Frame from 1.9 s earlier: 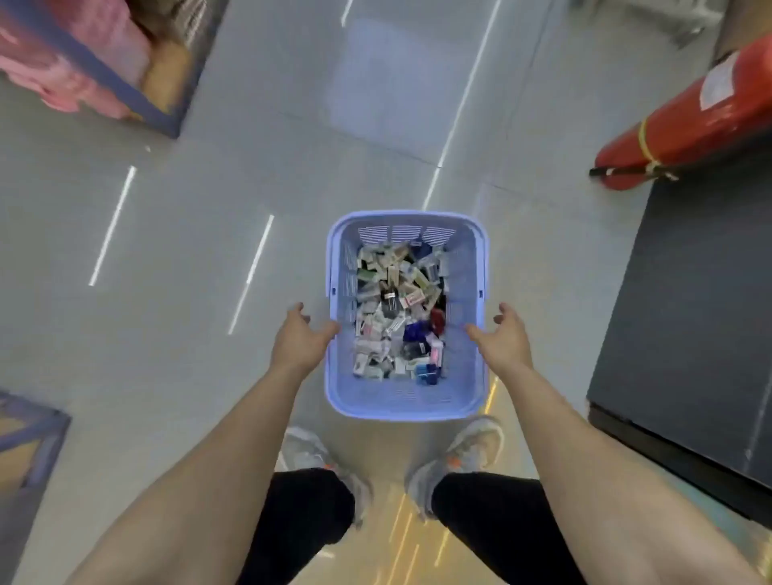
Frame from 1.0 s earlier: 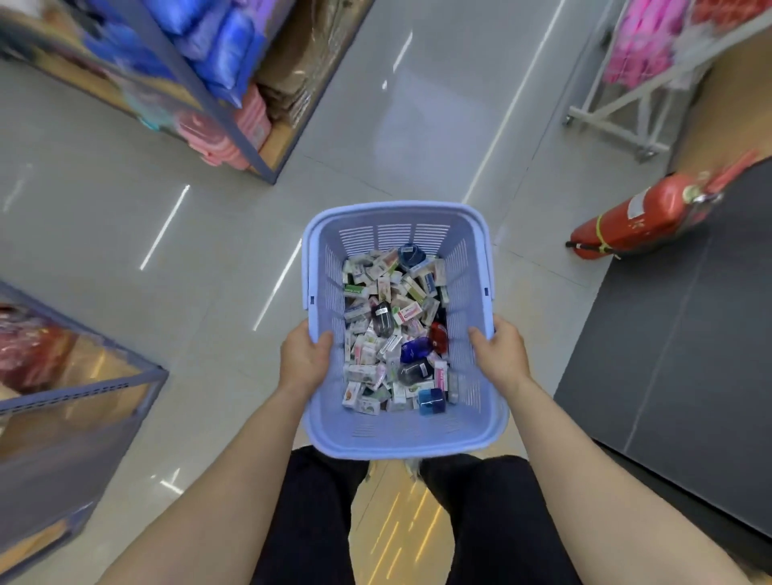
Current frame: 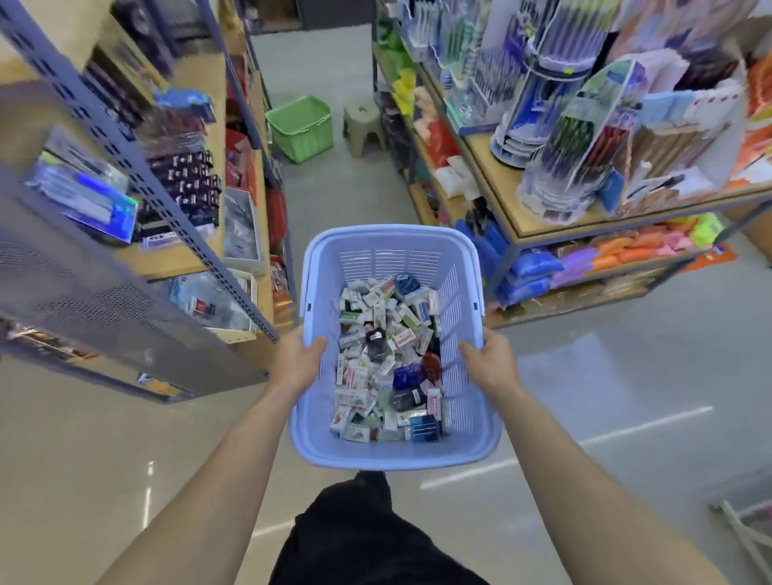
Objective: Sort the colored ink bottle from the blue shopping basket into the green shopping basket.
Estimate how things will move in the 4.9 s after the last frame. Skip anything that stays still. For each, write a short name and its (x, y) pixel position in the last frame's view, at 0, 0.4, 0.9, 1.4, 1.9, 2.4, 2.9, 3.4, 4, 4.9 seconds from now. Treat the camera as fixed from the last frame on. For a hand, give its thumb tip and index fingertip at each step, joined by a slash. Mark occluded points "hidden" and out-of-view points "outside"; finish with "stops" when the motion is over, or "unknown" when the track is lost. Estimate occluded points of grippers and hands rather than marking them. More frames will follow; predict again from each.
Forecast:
blue shopping basket: (394, 347) (366, 231) (370, 119) (339, 60) (324, 15) outside outside outside (290, 8) (305, 125)
left hand: (322, 336)/(326, 335) (304, 227)/(307, 229) (321, 115)/(322, 118) (298, 60)/(299, 63) (290, 12)/(291, 16) outside outside outside (293, 18)/(291, 18) (312, 130)/(312, 131)
right hand: (465, 348)/(459, 347) (423, 219)/(419, 221) (413, 110)/(411, 115) (370, 50)/(370, 54) (351, 10)/(350, 12) outside outside outside outside/(283, 2) (297, 118)/(297, 122)

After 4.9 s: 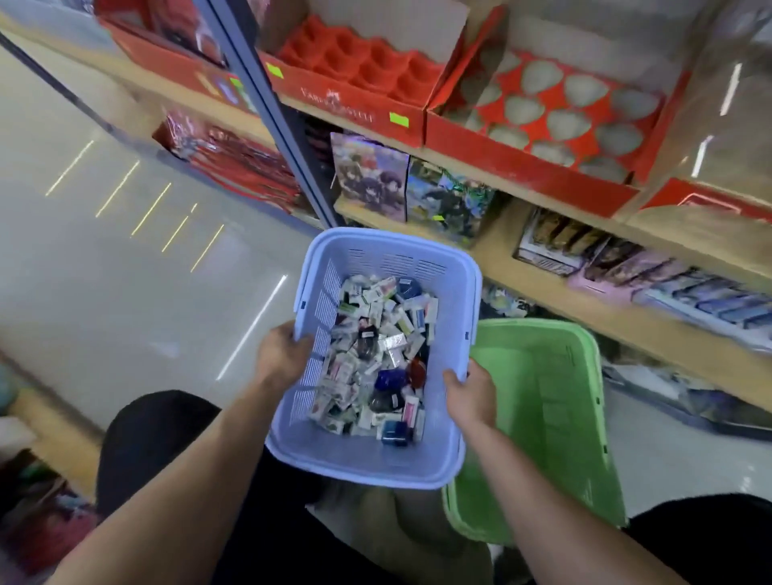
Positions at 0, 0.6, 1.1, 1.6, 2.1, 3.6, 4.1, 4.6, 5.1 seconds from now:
blue shopping basket: (379, 357) (428, 372) (408, 371) (414, 366) stops
black ink bottle with white label: (367, 341) (367, 341) (367, 341) (367, 341) (407, 344) (545, 372) stops
teal-blue ink bottle: (409, 288) (409, 288) (409, 288) (409, 288) (440, 316) (542, 404) stops
purple-blue ink bottle: (391, 380) (391, 380) (391, 380) (391, 380) (391, 380) (391, 380) (410, 376) (394, 363) (392, 351)
red ink bottle: (416, 374) (416, 374) (416, 374) (416, 374) (416, 374) (416, 374) (439, 377) (428, 386) (405, 400)
dark gray ink bottle: (386, 402) (386, 402) (386, 402) (386, 402) (386, 402) (386, 402) (386, 402) (402, 401) (419, 386)
left hand: (305, 337)/(308, 338) (364, 347)/(364, 344) (347, 347)/(348, 339) (396, 351)/(390, 329) (415, 353)/(396, 332) (426, 378)/(428, 376) (415, 389)/(412, 371) (402, 373)/(399, 349) (399, 362)/(401, 346)
right hand: (448, 368)/(451, 368) (486, 392)/(496, 383) (464, 389)/(476, 381) (431, 369)/(446, 347) (431, 317)/(448, 306) (465, 369)/(469, 356) (432, 381)/(439, 364) (423, 392)/(433, 377) (395, 418)/(410, 395)

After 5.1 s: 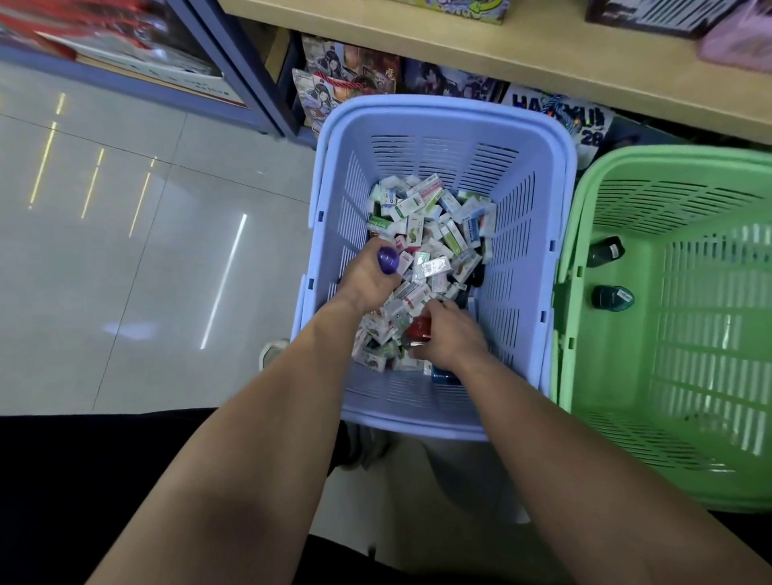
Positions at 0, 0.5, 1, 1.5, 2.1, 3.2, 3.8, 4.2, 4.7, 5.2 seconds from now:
purple-blue ink bottle: (387, 259) (409, 297) (433, 317) (390, 228) (396, 207) (637, 354) hidden hidden hidden hidden
red ink bottle: (419, 329) (442, 201) (442, 201) (461, 198) (456, 168) hidden (631, 325) stops
dark gray ink bottle: (449, 300) (483, 254) (536, 219) (511, 207) (485, 196) (604, 333) stops
black ink bottle: hidden hidden hidden hidden hidden hidden hidden hidden (464, 299) (470, 274)
left hand: (398, 278)/(396, 252) (433, 318)/(421, 311) (448, 341)/(439, 317) (417, 232)/(400, 217) (432, 209)/(413, 195) (630, 229)/(644, 219) (462, 293)/(461, 246) (445, 316)/(442, 312) (454, 307)/(471, 283) (476, 281)/(461, 272)
right hand: (409, 356)/(423, 320) (460, 256)/(474, 242) (519, 219)/(534, 209) (461, 210)/(472, 193) (466, 180)/(463, 183) (677, 222)/(679, 204) (529, 253)/(570, 192) (526, 255)/(566, 195) (526, 261)/(563, 196) (521, 262)/(557, 195)

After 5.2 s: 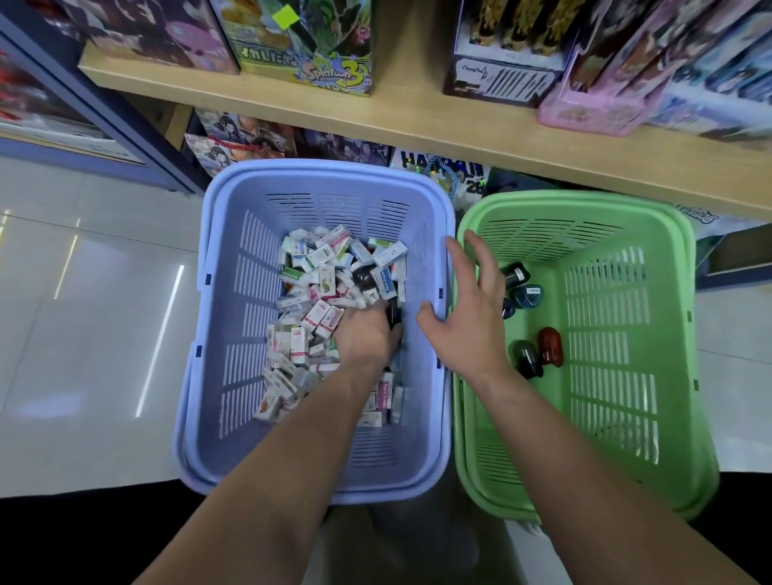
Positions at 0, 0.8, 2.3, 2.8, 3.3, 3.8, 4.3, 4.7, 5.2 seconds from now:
black ink bottle: (392, 316) (353, 286) (323, 242) (308, 265) (313, 279) (302, 275) (296, 287) hidden hidden
black ink bottle: (363, 279) hidden (348, 297) (351, 278) (353, 268) (360, 264) (350, 262) (300, 270) (320, 263)
orange bottle with pink cap: hidden hidden hidden hidden (342, 266) (346, 268) (313, 271) (300, 307) (304, 302)
left hand: (398, 322)/(384, 314) (362, 309)/(357, 291) (327, 242)/(320, 235) (316, 263)/(309, 258) (319, 274)/(309, 275) (312, 275)/(307, 264) (323, 279)/(311, 269) (316, 312)/(298, 304) (320, 305)/(290, 287)
right hand: (425, 305)/(448, 241) (415, 284)/(429, 241) (334, 297)/(346, 298) (340, 275)/(351, 280) (329, 269)/(336, 251) (329, 273)/(342, 254) (333, 274)/(332, 248) (297, 276)/(281, 257) (308, 271)/(302, 246)

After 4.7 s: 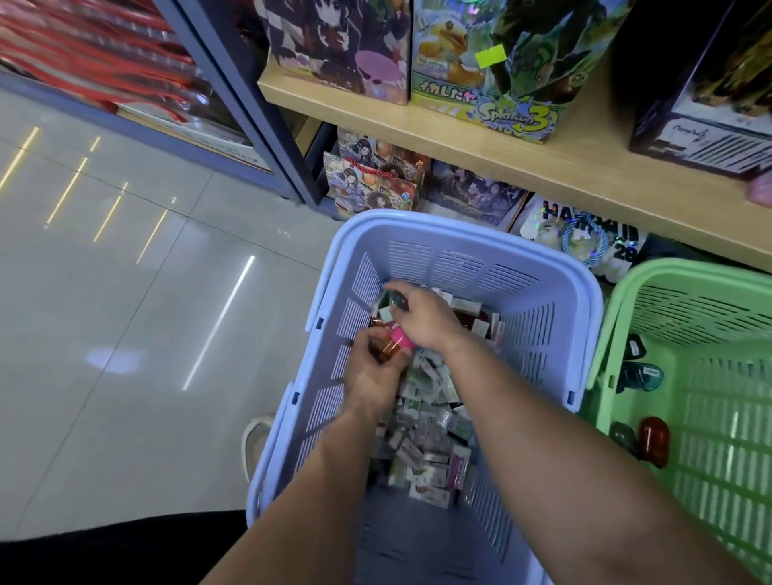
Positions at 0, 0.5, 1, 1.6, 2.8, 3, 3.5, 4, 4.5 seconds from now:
black ink bottle: hidden hidden hidden hidden (561, 345) (555, 360) (543, 392) (534, 416) (534, 416)
black ink bottle: (397, 300) (417, 296) hidden hidden (687, 440) (680, 465) (626, 443) (652, 411) (652, 411)
orange bottle with pink cap: (394, 341) (397, 336) (400, 347) (403, 347) (687, 409) (718, 463) (625, 436) hidden hidden
green bottle with teal cap: (395, 290) (395, 290) (410, 300) (414, 305) (733, 402) (715, 432) (630, 393) stops
small white eraser: hidden hidden hidden hidden hidden hidden hidden (591, 395) (565, 412)
left hand: (410, 350)/(393, 338) (415, 343)/(384, 316) (420, 368)/(389, 316) (424, 365)/(392, 311) (694, 458)/(683, 389) (736, 505)/(722, 444) (642, 459)/(607, 387) (591, 345)/(611, 345) (526, 359)/(531, 354)
right hand: (395, 307)/(382, 284) (406, 304)/(402, 275) (401, 300)/(413, 281) (407, 313)/(409, 291) (728, 414)/(756, 381) (713, 446)/(732, 422) (672, 448)/(669, 419) (589, 409)/(592, 384) (574, 423)/(580, 414)

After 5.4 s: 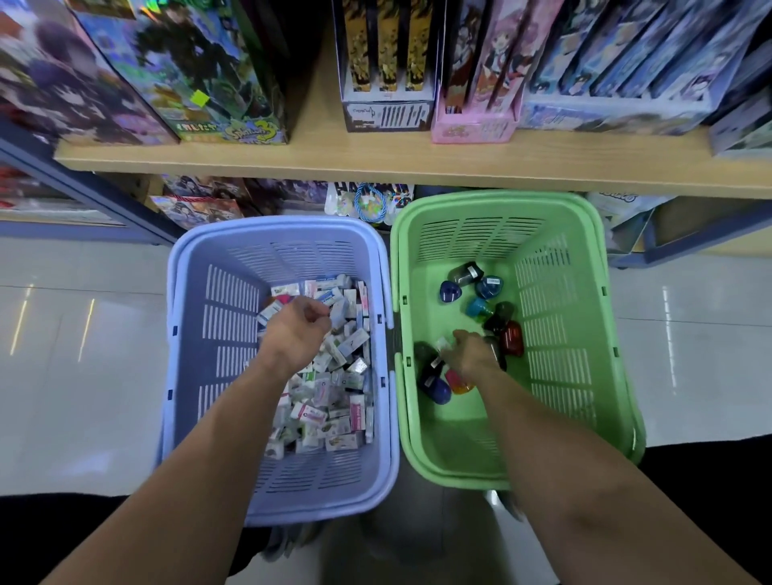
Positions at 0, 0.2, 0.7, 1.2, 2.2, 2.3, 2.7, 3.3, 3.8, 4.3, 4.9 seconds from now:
small white eraser: (444, 347) (439, 350) (413, 261) hidden hidden hidden hidden hidden hidden hidden hidden
orange bottle with pink cap: (282, 299) (282, 299) (282, 299) (281, 302) (296, 309) (308, 307) (340, 298) (337, 306) (326, 252) (398, 251) (395, 256)
orange bottle with pink cap: hidden hidden hidden hidden hidden hidden (303, 314) (295, 317) (325, 292) (397, 278) (399, 275)
left hand: (326, 316)/(327, 312) (327, 319)/(329, 315) (295, 323)/(294, 320) (277, 329)/(272, 302) (295, 317)/(286, 299) (295, 321)/(293, 297) (312, 315)/(311, 310) (305, 320)/(296, 309) (312, 293)/(317, 283) (328, 342)/(326, 324) (343, 323)/(328, 298)
right hand: (441, 347)/(453, 333) (428, 363)/(443, 348) (404, 256)/(410, 251) (299, 306)/(291, 299) (304, 285)/(305, 272) (292, 286)/(298, 280) (334, 288)/(325, 285) (317, 299)/(314, 294) (296, 248)/(307, 238) (364, 258)/(380, 230) (362, 262)/(380, 229)

